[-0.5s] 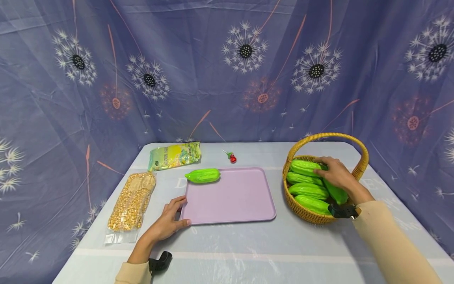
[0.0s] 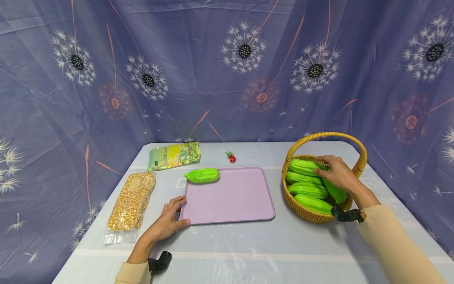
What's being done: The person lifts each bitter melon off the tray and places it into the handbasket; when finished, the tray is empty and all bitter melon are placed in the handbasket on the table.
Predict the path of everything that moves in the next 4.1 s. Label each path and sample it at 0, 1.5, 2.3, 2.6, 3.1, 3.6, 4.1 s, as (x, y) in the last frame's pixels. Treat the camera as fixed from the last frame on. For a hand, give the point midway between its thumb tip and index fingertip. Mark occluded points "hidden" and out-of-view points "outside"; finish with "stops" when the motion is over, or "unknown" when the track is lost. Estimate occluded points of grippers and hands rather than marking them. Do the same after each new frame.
right hand: (316, 165) (272, 191) (236, 191) (227, 187) (219, 179) (215, 177) (211, 175)

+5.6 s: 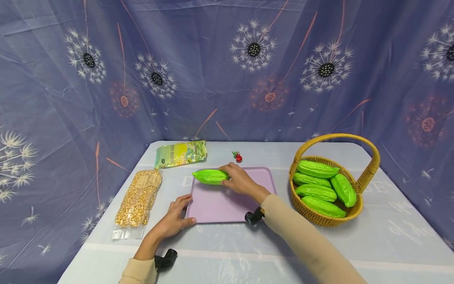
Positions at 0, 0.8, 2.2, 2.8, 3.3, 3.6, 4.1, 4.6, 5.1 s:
green bitter melon: (211, 177) (227, 179) (294, 183) (312, 183) (321, 182) (323, 180) (322, 180) stops
right hand: (219, 177) (238, 180) (309, 188) (328, 188) (340, 184) (342, 182) (338, 180) (337, 182) (335, 182)

